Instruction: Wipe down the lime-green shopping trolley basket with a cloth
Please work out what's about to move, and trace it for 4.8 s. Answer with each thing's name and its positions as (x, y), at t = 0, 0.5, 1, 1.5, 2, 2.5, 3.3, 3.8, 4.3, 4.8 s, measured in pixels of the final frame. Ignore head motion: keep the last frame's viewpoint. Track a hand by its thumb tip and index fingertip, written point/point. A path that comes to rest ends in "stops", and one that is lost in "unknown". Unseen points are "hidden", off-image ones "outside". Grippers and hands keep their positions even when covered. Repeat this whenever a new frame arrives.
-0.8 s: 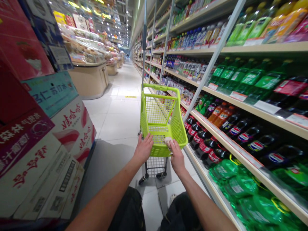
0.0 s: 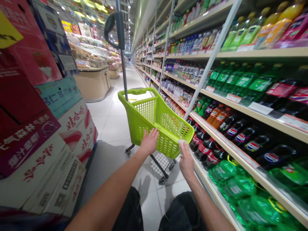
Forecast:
lime-green shopping trolley: (156, 127) (152, 128) (147, 128) (144, 132) (141, 132) (147, 130) (145, 131) (147, 134) (154, 136) (159, 132)
small white cloth: (182, 143) (178, 132) (165, 126) (146, 125) (159, 127) (177, 130) (189, 135) (191, 139) (174, 135) (146, 123)
left hand: (153, 142)/(159, 132) (140, 132)/(147, 123) (135, 129)/(141, 119) (122, 132)/(129, 121) (112, 131)/(118, 118) (134, 130)/(140, 123) (131, 131)/(137, 125) (131, 133)/(136, 129) (120, 127)/(121, 116) (129, 126)/(135, 118)
right hand: (183, 157)/(178, 143) (181, 144)/(175, 133) (171, 135)/(164, 127) (151, 137)/(143, 126) (160, 136)/(152, 126) (177, 137)/(171, 129) (190, 145)/(185, 135) (192, 147)/(187, 137) (179, 148)/(174, 136) (150, 135)/(142, 125)

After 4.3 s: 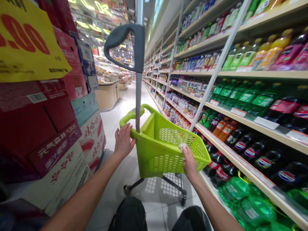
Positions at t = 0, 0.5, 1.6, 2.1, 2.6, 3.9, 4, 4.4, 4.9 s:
small white cloth: (182, 147) (157, 134) (154, 138) (160, 148) (169, 160) (196, 156) (196, 159) (205, 161) (189, 165)
left hand: (135, 137)/(136, 127) (142, 137)/(148, 129) (143, 145)/(149, 136) (148, 146)/(154, 138) (158, 152)/(163, 144) (168, 157)/(174, 150) (168, 157)/(174, 150) (167, 157)/(174, 151) (165, 159)/(173, 152)
right hand: (188, 160)/(182, 148) (160, 146)/(153, 136) (160, 153)/(153, 144) (165, 160)/(158, 152) (174, 167)/(167, 158) (202, 173)/(195, 160) (203, 173)/(195, 161) (211, 174)/(204, 162) (196, 175)/(188, 163)

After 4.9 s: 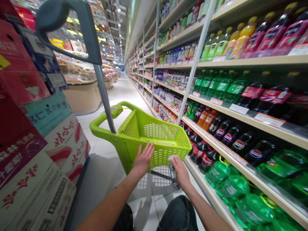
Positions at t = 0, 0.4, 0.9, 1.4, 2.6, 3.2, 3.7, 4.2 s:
small white cloth: (172, 158) (165, 160) (156, 149) (144, 141) (110, 138) (131, 148) (145, 155) (160, 148)
left hand: (147, 156)/(154, 148) (145, 158)/(152, 150) (136, 159)/(144, 149) (118, 158)/(125, 145) (94, 155)/(96, 140) (112, 156)/(117, 141) (124, 151)/(131, 139) (137, 154)/(145, 144)
right hand: (179, 166)/(171, 157) (172, 165)/(163, 157) (163, 161)/(155, 152) (152, 157)/(144, 147) (117, 153)/(108, 146) (136, 157)/(128, 151) (152, 162)/(143, 154) (166, 161)/(159, 151)

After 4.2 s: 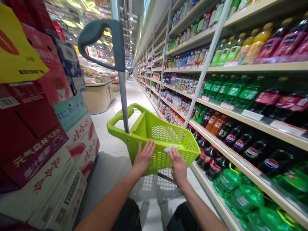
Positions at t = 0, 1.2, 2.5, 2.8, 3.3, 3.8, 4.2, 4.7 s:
small white cloth: (169, 150) (194, 155) (151, 139) (153, 139) (118, 74) (119, 94) (122, 117) (140, 137)
left hand: (148, 155)/(155, 146) (158, 156)/(164, 149) (127, 148)/(132, 137) (115, 142)/(117, 129) (115, 139)/(120, 128) (116, 143)/(121, 129) (117, 143)/(121, 130) (119, 145)/(122, 131)
right hand: (175, 164)/(168, 154) (200, 167)/(193, 156) (158, 151)/(150, 141) (158, 148)/(152, 139) (123, 95)/(112, 85) (126, 113)/(115, 107) (127, 132)/(120, 127) (146, 147)/(137, 138)

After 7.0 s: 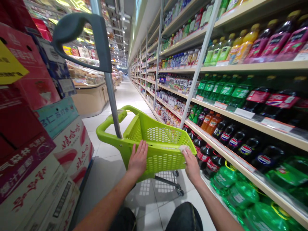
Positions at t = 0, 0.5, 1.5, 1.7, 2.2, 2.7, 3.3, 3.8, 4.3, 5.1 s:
small white cloth: (183, 149) (171, 146) (119, 125) (108, 88) (108, 87) (112, 99) (127, 154) (143, 145) (151, 147) (166, 150)
left hand: (143, 157)/(148, 144) (143, 158)/(148, 145) (111, 150)/(117, 135) (110, 151)/(117, 136) (110, 152)/(117, 136) (109, 152)/(118, 136) (111, 152)/(118, 136) (128, 154)/(135, 143) (137, 155)/(144, 145) (154, 159)/(160, 150)
right hand: (189, 161)/(182, 151) (177, 160)/(169, 150) (125, 135)/(116, 125) (115, 110)/(105, 101) (114, 108)/(104, 101) (117, 116)/(106, 110) (130, 166)/(122, 160) (146, 162)/(140, 154) (154, 162)/(147, 153) (172, 165)/(165, 156)

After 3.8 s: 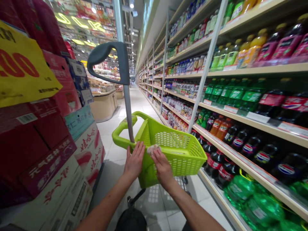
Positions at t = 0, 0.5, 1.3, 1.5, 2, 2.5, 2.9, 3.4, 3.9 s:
small white cloth: (153, 150) (160, 152) (175, 155) (178, 167) (188, 159) (197, 163) (203, 166) (201, 169) (186, 161)
left hand: (140, 158)/(146, 147) (148, 159)/(154, 150) (164, 164)/(169, 155) (167, 165)/(172, 157) (171, 166)/(176, 159) (170, 166)/(176, 157) (170, 165)/(175, 157) (169, 165)/(174, 156) (161, 165)/(167, 155)
right hand: (157, 166)/(151, 158) (164, 167)/(157, 158) (182, 170)/(174, 161) (183, 175)/(175, 166) (195, 176)/(187, 164) (204, 176)/(195, 165) (210, 177)/(202, 165) (209, 179)/(201, 166) (193, 176)/(185, 164)

